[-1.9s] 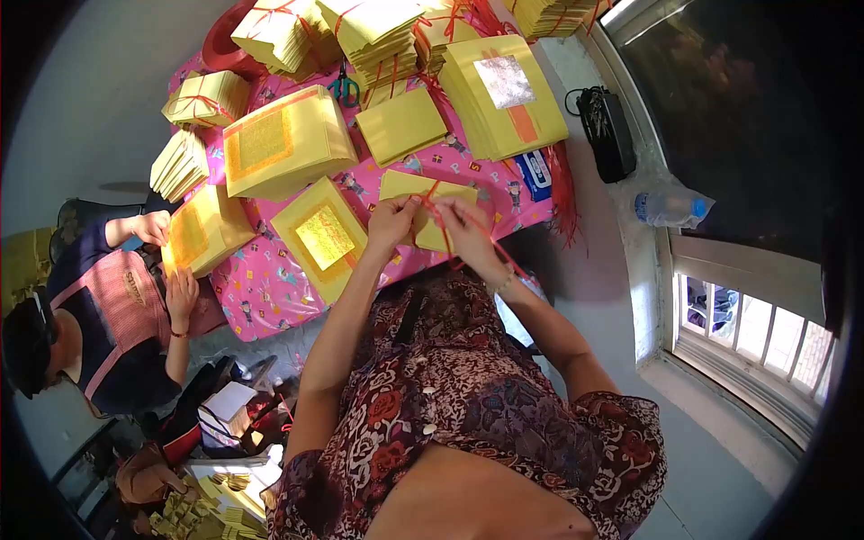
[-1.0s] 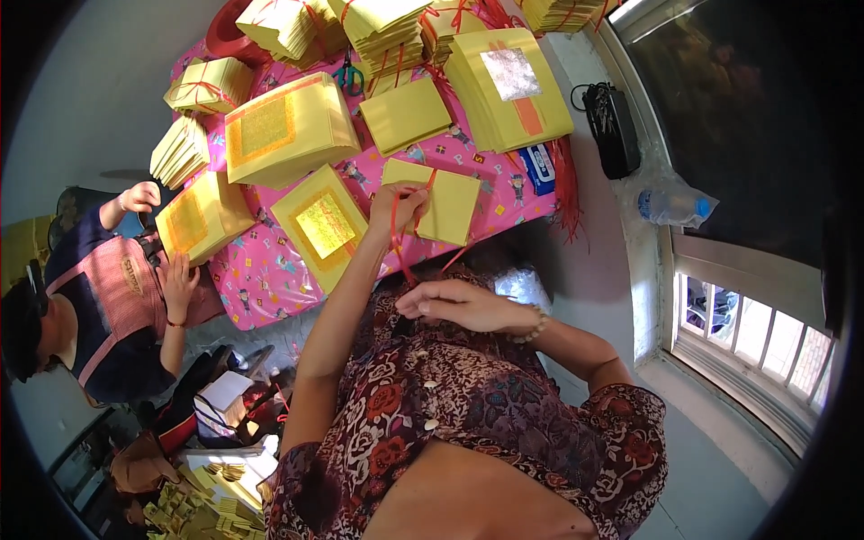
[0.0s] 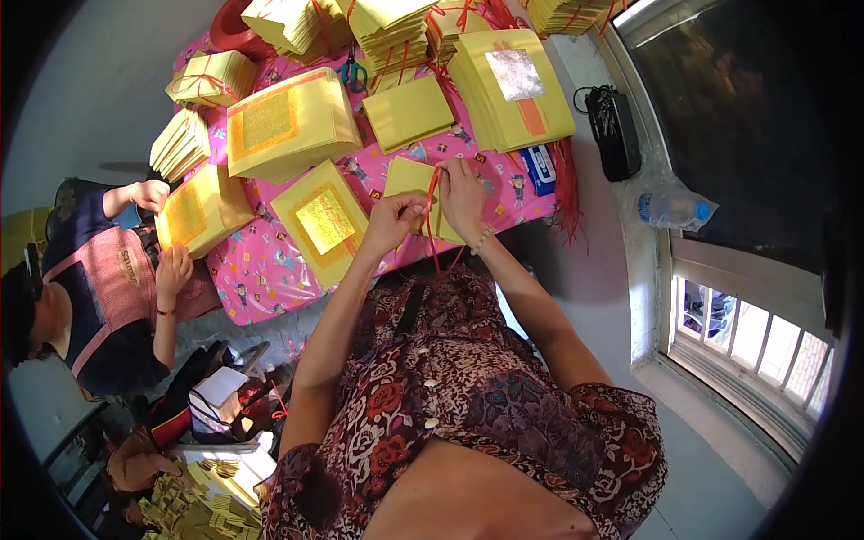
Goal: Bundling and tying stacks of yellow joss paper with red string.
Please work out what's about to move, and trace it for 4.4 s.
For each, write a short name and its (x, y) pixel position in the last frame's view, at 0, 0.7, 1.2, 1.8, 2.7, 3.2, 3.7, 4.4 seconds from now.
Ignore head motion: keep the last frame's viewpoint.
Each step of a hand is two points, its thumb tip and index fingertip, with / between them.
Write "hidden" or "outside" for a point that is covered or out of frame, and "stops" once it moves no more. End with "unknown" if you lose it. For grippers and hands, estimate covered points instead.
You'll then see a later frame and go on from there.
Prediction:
red string: (429, 205) (430, 206) (428, 199) (427, 203) (425, 208) (439, 230) (429, 184) (446, 178)
left hand: (420, 207)/(424, 203) (417, 229)/(422, 222) (412, 227)/(418, 220) (367, 193)/(377, 191) (378, 183)/(379, 190) (381, 163)/(392, 168) (354, 176)/(366, 178) (434, 179)/(440, 170)
right hand: (444, 172)/(445, 166) (445, 170)/(445, 166) (485, 194)/(483, 193) (476, 211)/(469, 215) (470, 210)/(468, 217) (483, 206)/(483, 208) (482, 185)/(479, 180) (469, 181)/(465, 172)

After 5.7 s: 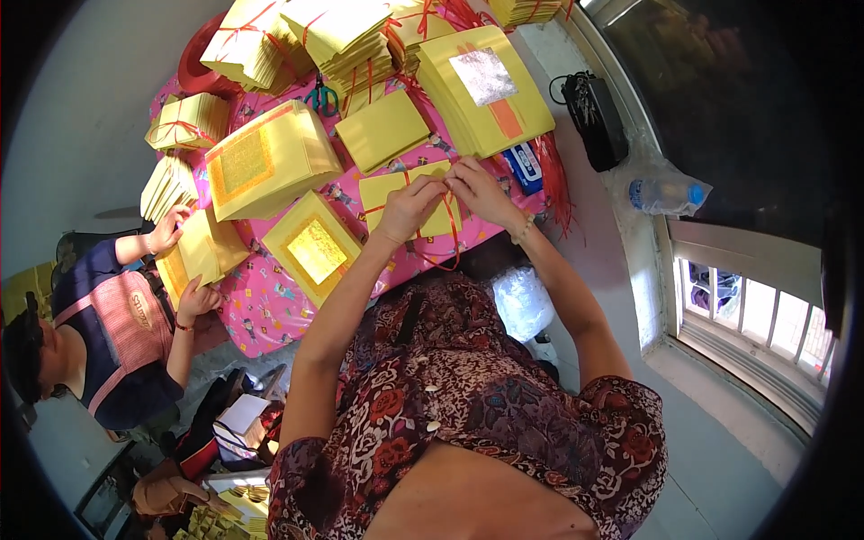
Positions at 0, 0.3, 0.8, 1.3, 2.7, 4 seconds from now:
left hand: (441, 198)/(444, 189) (421, 211)/(429, 203) (437, 198)/(442, 197) (431, 190)/(436, 192) (451, 198)/(449, 192) (442, 200)/(446, 194)
right hand: (448, 186)/(450, 184) (464, 188)/(469, 183) (466, 187)/(470, 185) (468, 189)/(474, 186) (454, 237)/(459, 237) (466, 193)/(465, 181)

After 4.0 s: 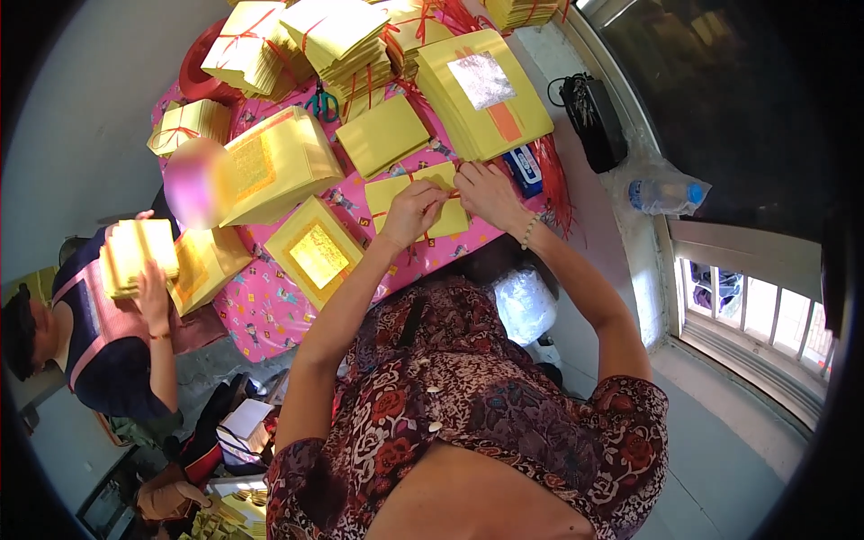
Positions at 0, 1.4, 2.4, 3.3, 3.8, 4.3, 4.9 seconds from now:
tied bundle of yellow joss paper: (417, 202) (424, 232) (415, 237) stops
red string: (447, 194) (419, 213) (410, 217) stops
left hand: (441, 204)/(445, 198) (381, 208)/(376, 216) (386, 216)/(365, 218) (391, 217)/(363, 211) (389, 221)/(360, 210) (405, 233)/(372, 218) (405, 234)/(378, 221)
right hand: (465, 196)/(463, 185) (460, 198)/(461, 209) (443, 191)/(438, 187) (448, 194)/(446, 200) (468, 193)/(455, 194) (445, 227)/(450, 207) (446, 225)/(448, 213)

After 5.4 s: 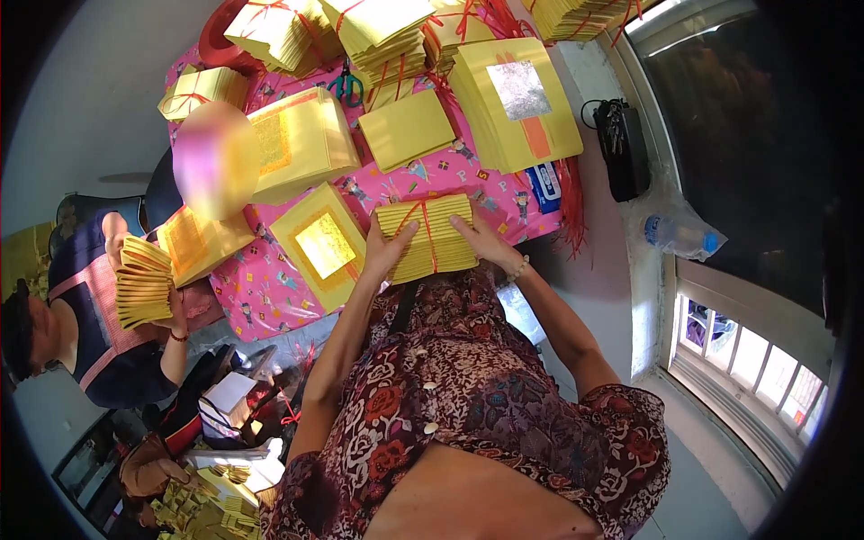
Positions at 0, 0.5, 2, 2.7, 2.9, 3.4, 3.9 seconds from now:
tied bundle of yellow joss paper: (428, 238) (427, 240) (431, 235) (429, 236) (430, 234) (431, 233) (430, 218)
red string: (425, 217) (425, 221) (430, 217) (428, 217) (428, 215) (429, 214) (433, 197)
left hand: (414, 222)/(382, 204) (407, 213)/(380, 202) (412, 234)/(382, 217) (403, 234)/(386, 223) (404, 233)/(384, 220) (412, 235)/(387, 216) (379, 202)/(376, 193)
right hand: (450, 219)/(448, 208) (449, 210)/(449, 198) (466, 227)/(466, 208) (464, 234)/(474, 226) (467, 229)/(473, 220) (465, 227)/(460, 220) (476, 204)/(460, 201)

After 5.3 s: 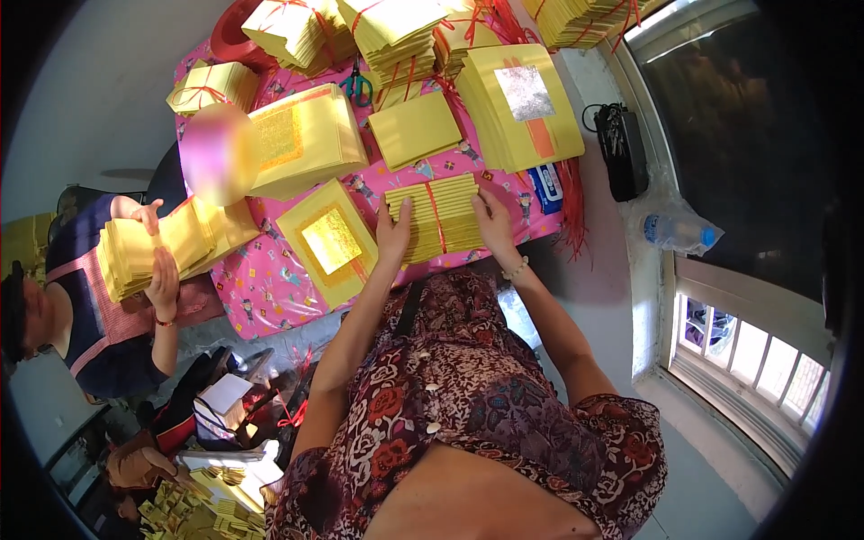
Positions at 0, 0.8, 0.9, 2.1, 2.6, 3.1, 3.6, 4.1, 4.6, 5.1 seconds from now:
left hand: (408, 200)/(387, 191) (404, 201)/(391, 193) (404, 201)/(391, 193) (407, 207)/(396, 200) (406, 199)/(389, 195) (406, 199)/(384, 193) (401, 189)/(387, 182) (401, 189)/(397, 182) (399, 186)/(396, 184) (395, 187)/(412, 185)
right hand: (473, 198)/(475, 188) (472, 192)/(473, 192) (473, 191)/(475, 192) (470, 215)/(471, 206) (473, 201)/(478, 187) (470, 201)/(474, 187) (467, 179)/(467, 177) (470, 175)/(468, 170) (474, 184)/(471, 180) (507, 180)/(475, 181)

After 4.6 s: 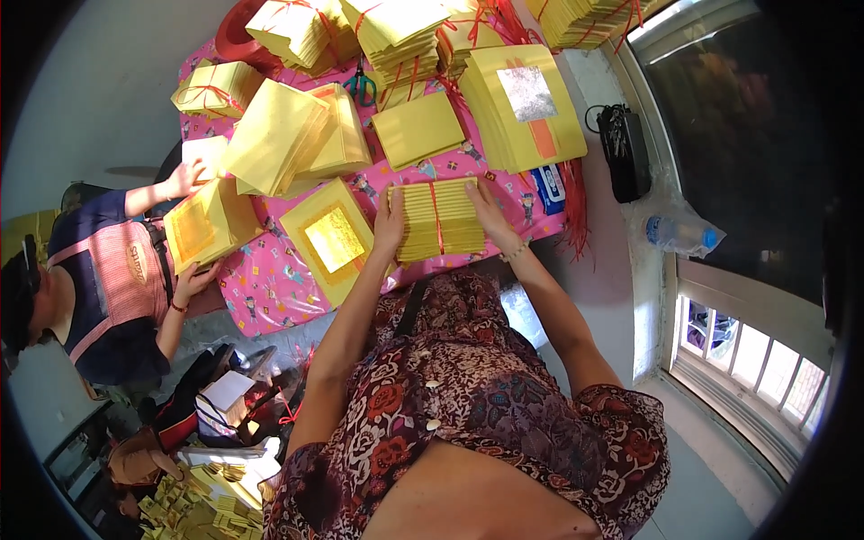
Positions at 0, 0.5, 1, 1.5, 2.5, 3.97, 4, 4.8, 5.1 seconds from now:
tied bundle of yellow joss paper: (437, 219) (439, 207) (431, 204) (481, 178) outside outside stops
red string: (437, 216) (440, 203) (429, 201) (486, 173) hidden outside stops
left hand: (394, 187)/(391, 184) (389, 187)/(407, 185) (411, 212)/(394, 196) (411, 191)/(394, 155) (441, 187)/(437, 174) (387, 203)/(378, 193) (368, 206)/(359, 198) (265, 178)/(266, 185) (263, 173)/(263, 171)
right hand: (469, 184)/(466, 180) (501, 179)/(470, 181) (465, 206)/(453, 205) (525, 210)/(506, 187) outside (418, 115)/(413, 116) (403, 118)/(399, 118) (298, 134)/(310, 126) (292, 122)/(304, 118)

